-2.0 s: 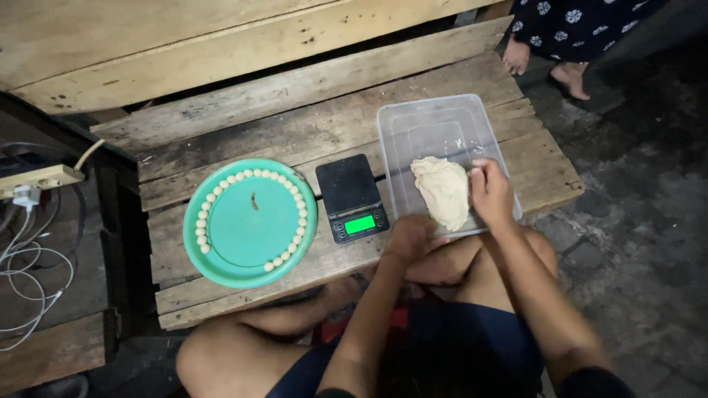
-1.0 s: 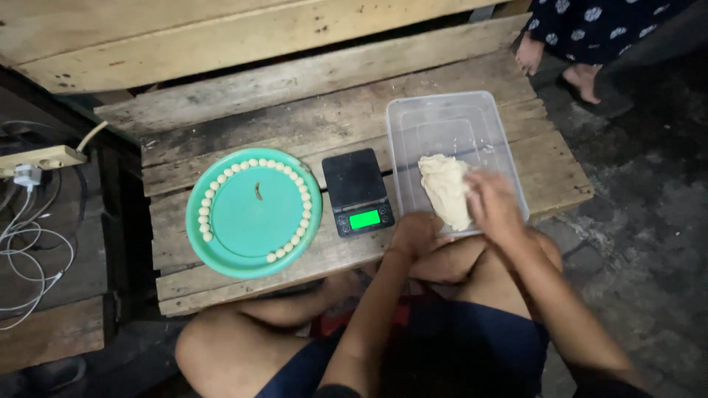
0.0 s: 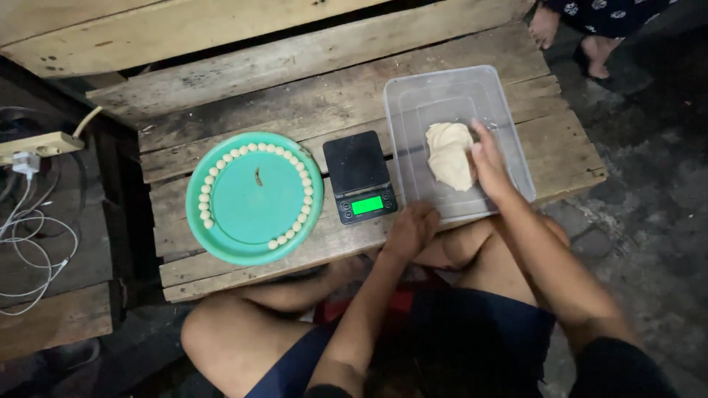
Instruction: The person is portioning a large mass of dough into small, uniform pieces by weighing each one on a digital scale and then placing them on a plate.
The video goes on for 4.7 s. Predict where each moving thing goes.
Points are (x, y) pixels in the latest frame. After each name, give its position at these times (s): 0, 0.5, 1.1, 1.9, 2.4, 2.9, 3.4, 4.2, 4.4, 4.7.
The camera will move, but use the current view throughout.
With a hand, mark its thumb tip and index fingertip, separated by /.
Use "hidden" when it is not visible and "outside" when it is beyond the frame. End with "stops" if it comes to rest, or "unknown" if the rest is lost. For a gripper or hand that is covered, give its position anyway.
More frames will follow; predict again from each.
large mass of dough: (451, 155) (445, 141) (448, 135) (450, 136) (453, 138) (452, 146) (449, 150) (451, 147) (444, 154) (450, 154)
right hand: (460, 148)/(464, 123) (422, 149)/(432, 115) (422, 177)/(430, 137) (425, 176)/(452, 140) (433, 149)/(432, 137) (440, 181)/(457, 140) (445, 122)/(452, 117) (431, 181)/(443, 152) (441, 129)/(456, 113) (420, 139)/(422, 134)

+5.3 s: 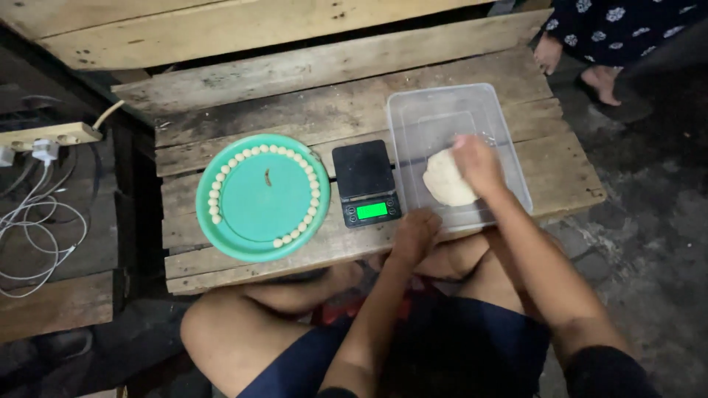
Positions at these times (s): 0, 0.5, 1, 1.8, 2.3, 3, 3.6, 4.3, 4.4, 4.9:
large mass of dough: (451, 178) (449, 182) (452, 180) (470, 178) (466, 179) (461, 183) (467, 171) stops
left hand: (422, 232)/(423, 228) (442, 231)/(429, 228) (442, 232)/(430, 228) (449, 233)/(435, 228) (448, 233)/(435, 227) (446, 234)/(435, 229) stops
right hand: (454, 154)/(452, 147) (444, 146)/(463, 152) (456, 147)/(462, 140) (436, 169)/(437, 163) (429, 197)/(428, 176) (451, 208)/(455, 185) (432, 187)/(427, 171) (432, 197)/(425, 184) (437, 203)/(432, 192) (447, 223)/(446, 193)

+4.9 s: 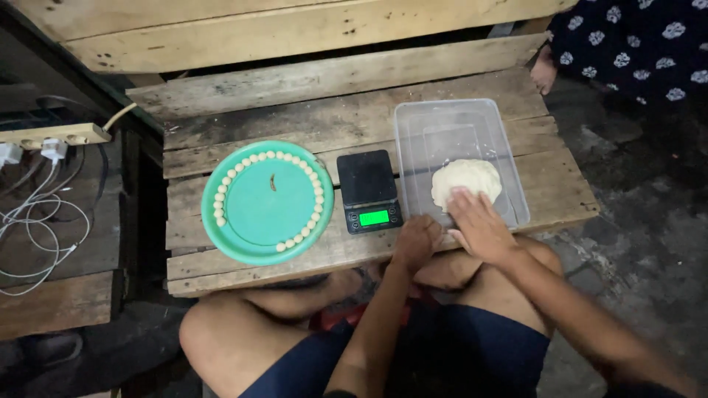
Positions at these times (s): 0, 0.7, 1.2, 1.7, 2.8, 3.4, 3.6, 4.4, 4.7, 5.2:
right hand: (447, 230)/(448, 200) (461, 212)/(489, 189) (486, 170)/(498, 166) (493, 179)/(504, 172) (463, 215)/(466, 202) (467, 226)/(465, 213) (431, 196)/(436, 182) (437, 221)/(433, 203) (427, 194)/(431, 175) (443, 222)/(434, 205)

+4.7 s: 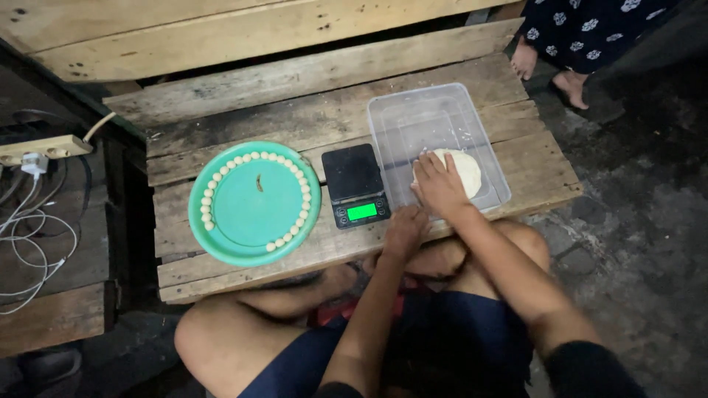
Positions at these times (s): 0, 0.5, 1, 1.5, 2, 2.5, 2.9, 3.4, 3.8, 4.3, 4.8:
small piece of dough: hidden hidden hidden hidden hidden hidden hidden hidden (445, 203) (364, 177) (349, 174)
right hand: (412, 182)/(415, 164) (430, 209)/(420, 193) (405, 183)/(408, 163) (422, 209)/(420, 190) (416, 197)/(449, 158) (426, 192)/(430, 175) (430, 206)/(432, 200) (431, 200)/(432, 197) (442, 204)/(445, 200) (368, 166)/(369, 149) (364, 168)/(357, 152)

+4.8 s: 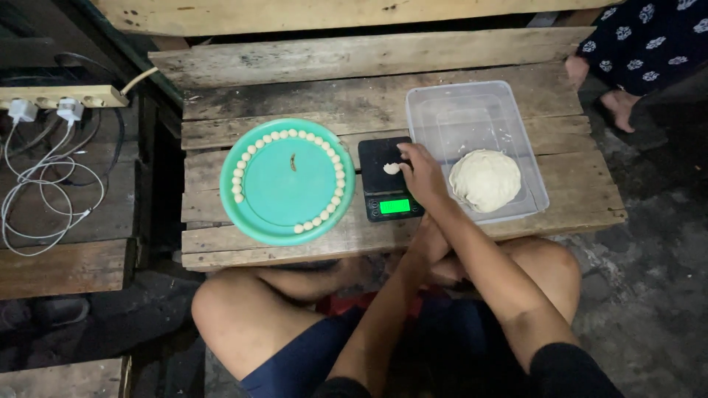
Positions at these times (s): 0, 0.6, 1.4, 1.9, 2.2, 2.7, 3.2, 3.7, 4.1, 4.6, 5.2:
small piece of dough: (391, 168) (391, 168) (391, 168) (391, 168) (389, 167) (390, 170) (398, 231) (405, 256) (403, 270) (375, 247) (371, 196)
left hand: (467, 219)/(462, 225) (460, 229)/(461, 225) (364, 352)/(366, 353) (367, 340)/(359, 336) (358, 317)/(342, 320) (368, 248)/(367, 244) (397, 232)/(395, 228) (404, 259)/(397, 256) (398, 270)/(405, 263) (378, 251)/(380, 246) (375, 200)/(375, 194)
right hand: (404, 163)/(400, 145) (507, 214)/(511, 208) (471, 205)/(470, 196) (410, 172)/(405, 158) (401, 172)/(394, 159) (396, 174)/(397, 169) (415, 230)/(407, 215) (408, 255)/(405, 246) (405, 269)/(407, 260) (470, 229)/(468, 228) (501, 197)/(514, 194)

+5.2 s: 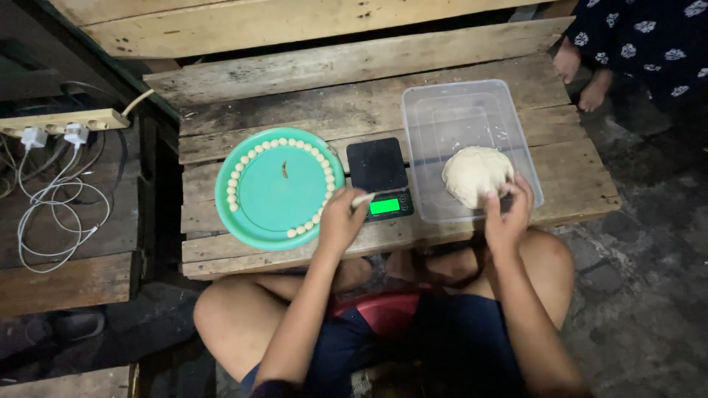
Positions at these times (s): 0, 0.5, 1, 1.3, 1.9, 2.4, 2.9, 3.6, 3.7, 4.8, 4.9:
small piece of dough: (363, 199) (364, 182) (365, 165) (365, 165) (364, 165) (384, 187) (401, 254) (377, 243) (368, 236) (376, 165) (375, 164)
left hand: (367, 203)/(366, 197) (370, 177)/(379, 155) (356, 238)/(355, 245) (348, 261)/(351, 264) (355, 167)/(351, 153) (382, 194)/(382, 186) (403, 250)/(405, 238) (380, 244)/(384, 242) (370, 237)/(374, 235) (375, 167)/(368, 169) (375, 163)/(369, 167)
right hand: (491, 192)/(503, 188) (482, 204)/(492, 197) (470, 207)/(479, 215) (455, 212)/(461, 219) (452, 218)/(445, 211) (427, 224)/(435, 204) (406, 257)/(409, 247) (464, 217)/(457, 217) (479, 195)/(472, 195) (476, 207)/(481, 201) (475, 207)/(480, 201)

